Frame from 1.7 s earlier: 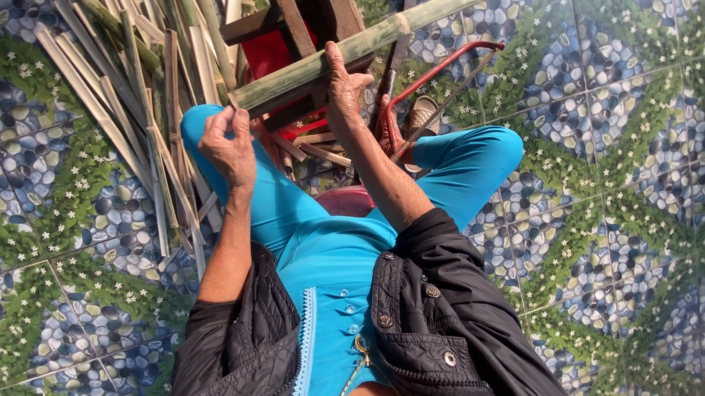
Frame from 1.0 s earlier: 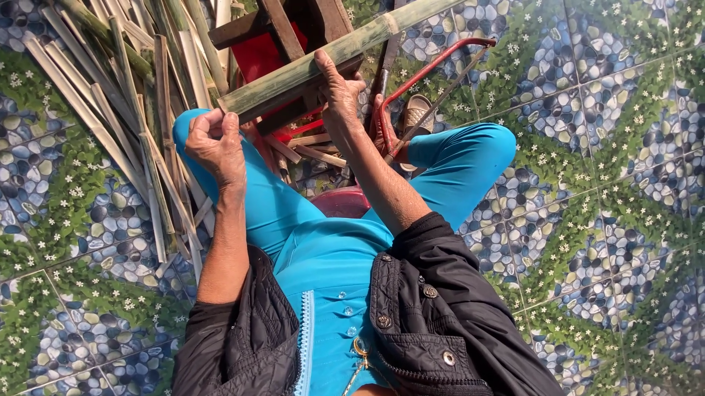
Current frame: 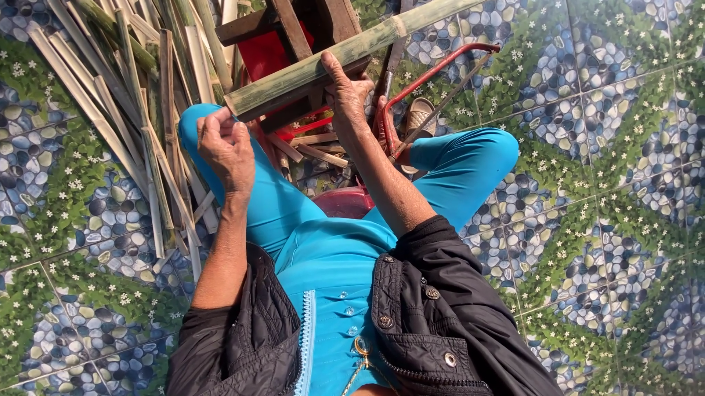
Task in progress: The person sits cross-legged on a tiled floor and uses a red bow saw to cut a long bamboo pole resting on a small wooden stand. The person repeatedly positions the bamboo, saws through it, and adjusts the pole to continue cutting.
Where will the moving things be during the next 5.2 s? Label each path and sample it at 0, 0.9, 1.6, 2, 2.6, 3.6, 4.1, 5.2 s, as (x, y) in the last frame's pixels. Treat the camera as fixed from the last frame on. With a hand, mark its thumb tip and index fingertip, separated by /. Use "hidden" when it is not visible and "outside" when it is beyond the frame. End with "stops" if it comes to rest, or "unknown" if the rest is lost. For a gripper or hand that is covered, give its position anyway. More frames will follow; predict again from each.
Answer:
long green bamboo pole: (369, 43) (376, 42) (381, 41) (383, 43) (390, 56) (373, 44) stops
small wooden stand: (296, 41) (296, 41) (296, 41) (287, 18) (299, 14) (289, 19) stops
left hand: (240, 124)/(233, 108) (324, 76)/(334, 47) (336, 85)/(338, 54) (339, 87)/(338, 60) (335, 90)/(337, 62) (325, 64)/(324, 49) (325, 59)/(326, 30) (338, 66)/(328, 33)
right hand: (329, 61)/(350, 70) (333, 67)/(356, 79) (339, 95)/(357, 73) (340, 88)/(352, 83) (339, 89)/(351, 91) (341, 67)/(333, 40) (352, 67)/(332, 38) (365, 61)/(350, 35)

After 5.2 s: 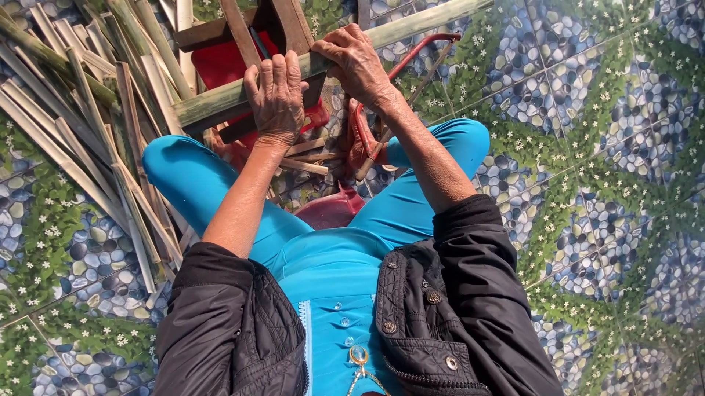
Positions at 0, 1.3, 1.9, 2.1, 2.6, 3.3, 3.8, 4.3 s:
long green bamboo pole: (339, 52) (334, 49) (328, 51) stops
left hand: (305, 79)/(290, 48) (182, 117)/(178, 113) (181, 116)/(179, 116) (181, 115)/(177, 114) (182, 117)/(180, 117) (183, 117)/(180, 120) (186, 115)/(185, 125) (181, 116)/(172, 100)
right hand: (331, 71)/(312, 47) (286, 81)/(275, 53) stops

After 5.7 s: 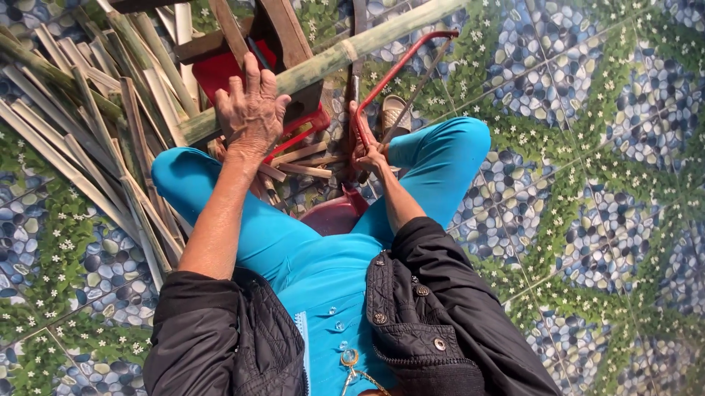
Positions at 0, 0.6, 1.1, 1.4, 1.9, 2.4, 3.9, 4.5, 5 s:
long green bamboo pole: (325, 64) (330, 60) (332, 62) (334, 62) stops
red bow saw: (397, 80) (402, 71) (411, 62) (425, 61) (543, 46) (452, 26) (316, 40) stops
right hand: (353, 119)/(352, 103) (366, 139)/(381, 129) (395, 114)/(386, 110) (428, 103)/(428, 109) (494, 106)/(508, 97) (424, 145)/(444, 104) (354, 160)/(353, 120) (354, 154)/(352, 117) (350, 149)/(363, 109)

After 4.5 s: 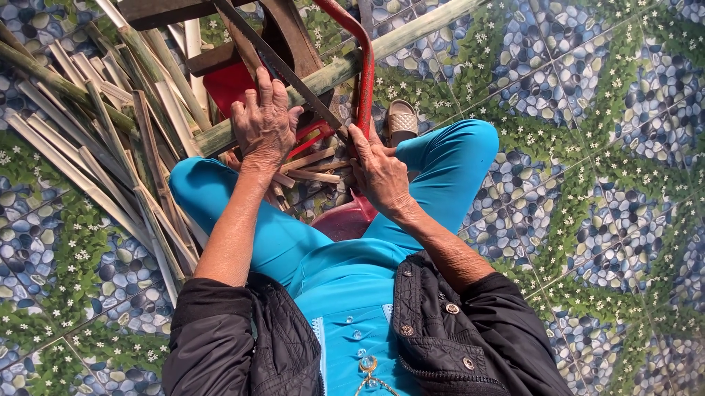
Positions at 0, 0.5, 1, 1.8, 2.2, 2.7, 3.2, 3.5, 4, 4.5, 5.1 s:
red bow saw: (322, 46) (321, 48) (319, 49) (344, 41) (394, 48) (367, 62) (366, 70) stops
right hand: (358, 161)/(355, 125) (354, 156)/(366, 116) (344, 142)/(334, 152) (350, 149)/(349, 142) (386, 165)/(394, 138) (373, 188)/(381, 156) (382, 196)/(390, 165) (385, 204)/(393, 173) (383, 207)/(392, 176) (385, 208)/(393, 175) (381, 208)/(390, 181)

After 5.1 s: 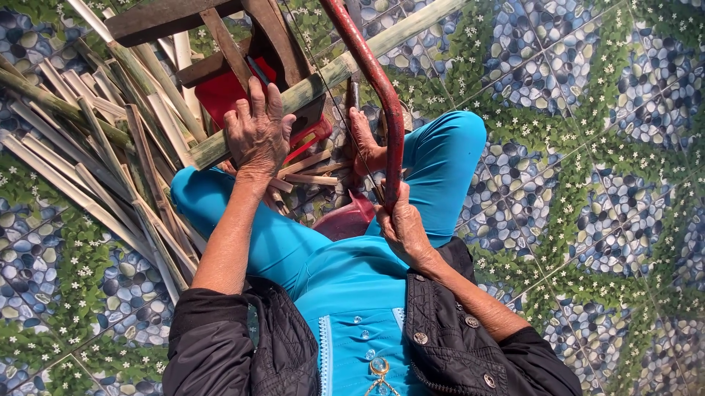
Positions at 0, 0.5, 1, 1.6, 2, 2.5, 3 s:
long green bamboo pole: (329, 75) (318, 83) (323, 81) (317, 85) (318, 85) (320, 83) (314, 82)
left hand: (293, 113)/(271, 84) (284, 111)/(281, 83) (304, 107)/(283, 89) (301, 109)/(279, 90) (303, 109)/(280, 89) (304, 104)/(280, 85) (304, 102)/(281, 81)
right hand: (376, 208)/(383, 181) (378, 209)/(383, 176) (380, 212)/(384, 180) (382, 214)/(384, 182) (383, 213)/(383, 180) (382, 213)/(384, 174) (392, 190)/(381, 176)

